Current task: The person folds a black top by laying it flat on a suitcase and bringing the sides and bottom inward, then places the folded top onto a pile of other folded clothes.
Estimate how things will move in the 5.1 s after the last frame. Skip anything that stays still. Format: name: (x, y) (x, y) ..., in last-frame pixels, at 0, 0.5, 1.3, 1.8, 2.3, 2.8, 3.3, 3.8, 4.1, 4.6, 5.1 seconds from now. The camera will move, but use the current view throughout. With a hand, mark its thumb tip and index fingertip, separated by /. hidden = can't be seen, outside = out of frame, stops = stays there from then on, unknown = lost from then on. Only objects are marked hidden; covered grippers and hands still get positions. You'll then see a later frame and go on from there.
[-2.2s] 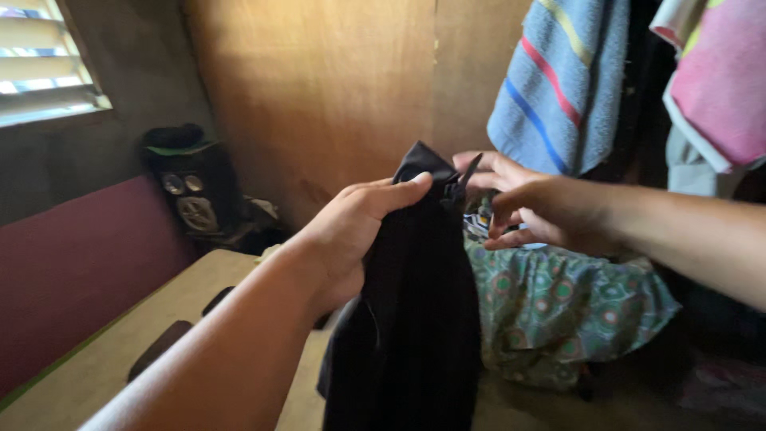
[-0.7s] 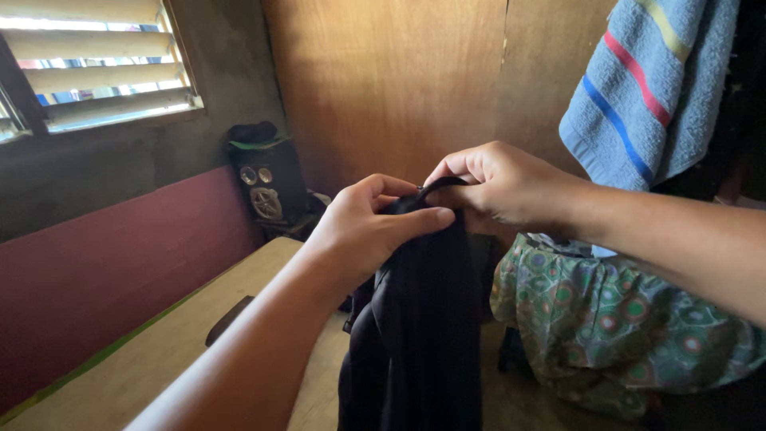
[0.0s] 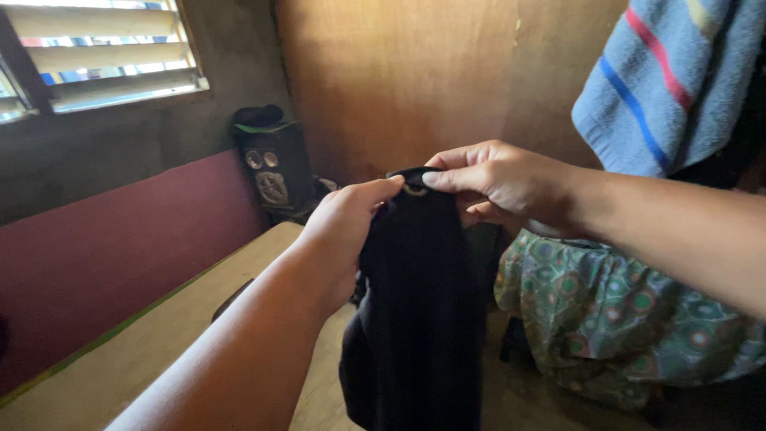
black trousers: (416, 305) (417, 313) (410, 316) (421, 264) (410, 258) (410, 273) (431, 280) (448, 288) (459, 280) (444, 276) (440, 292)
left hand: (396, 179)/(413, 194) (413, 201)/(430, 230) (348, 300)/(331, 275) (276, 197)/(289, 183) (294, 159)/(237, 161) (274, 200)/(232, 191) (324, 163)/(329, 180) (341, 207)/(346, 208) (335, 162)/(342, 157) (360, 151)/(369, 173) (325, 175)/(336, 181)
right hand: (428, 182)/(418, 196) (433, 191)/(427, 201) (512, 220)/(541, 216) (539, 151)/(531, 130) (545, 115)/(524, 106) (541, 139)/(540, 132) (576, 137)/(568, 122) (563, 157)/(562, 148) (572, 147)/(570, 134) (573, 155)/(574, 148) (516, 178)/(546, 157)

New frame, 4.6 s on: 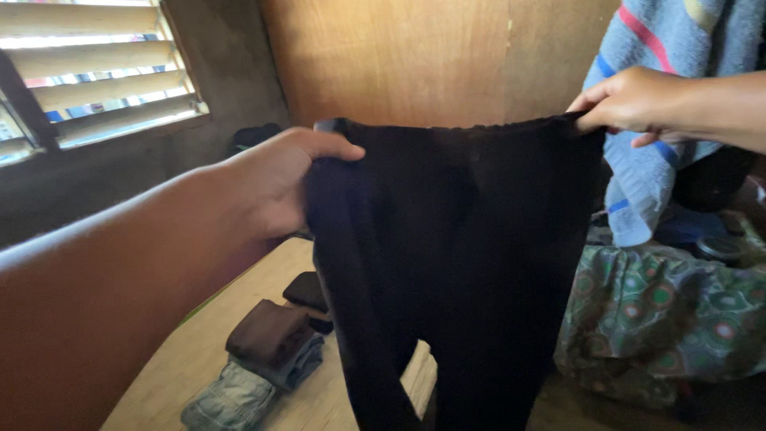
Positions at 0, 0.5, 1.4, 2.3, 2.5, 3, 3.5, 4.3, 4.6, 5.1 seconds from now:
black trousers: (452, 263) (449, 279) (442, 276) (442, 265) (449, 265) (441, 306) (441, 299) (400, 258) (393, 253) (383, 316)
left hand: (357, 144)/(368, 166) (325, 172)/(337, 177) (317, 174)/(331, 190) (425, 198)/(407, 181) (437, 201)/(417, 186) (469, 213)/(454, 214) (389, 239)/(379, 214) (360, 159)/(379, 175) (321, 147)/(343, 158) (271, 205)/(320, 254)
right hand: (573, 131)/(574, 125) (517, 160)/(546, 136) (487, 186)/(466, 172) (446, 163)/(432, 180) (444, 164)/(429, 178) (423, 158)/(407, 170) (418, 201)/(405, 207) (524, 116)/(493, 192) (450, 221)/(435, 226) (383, 194)/(369, 239)

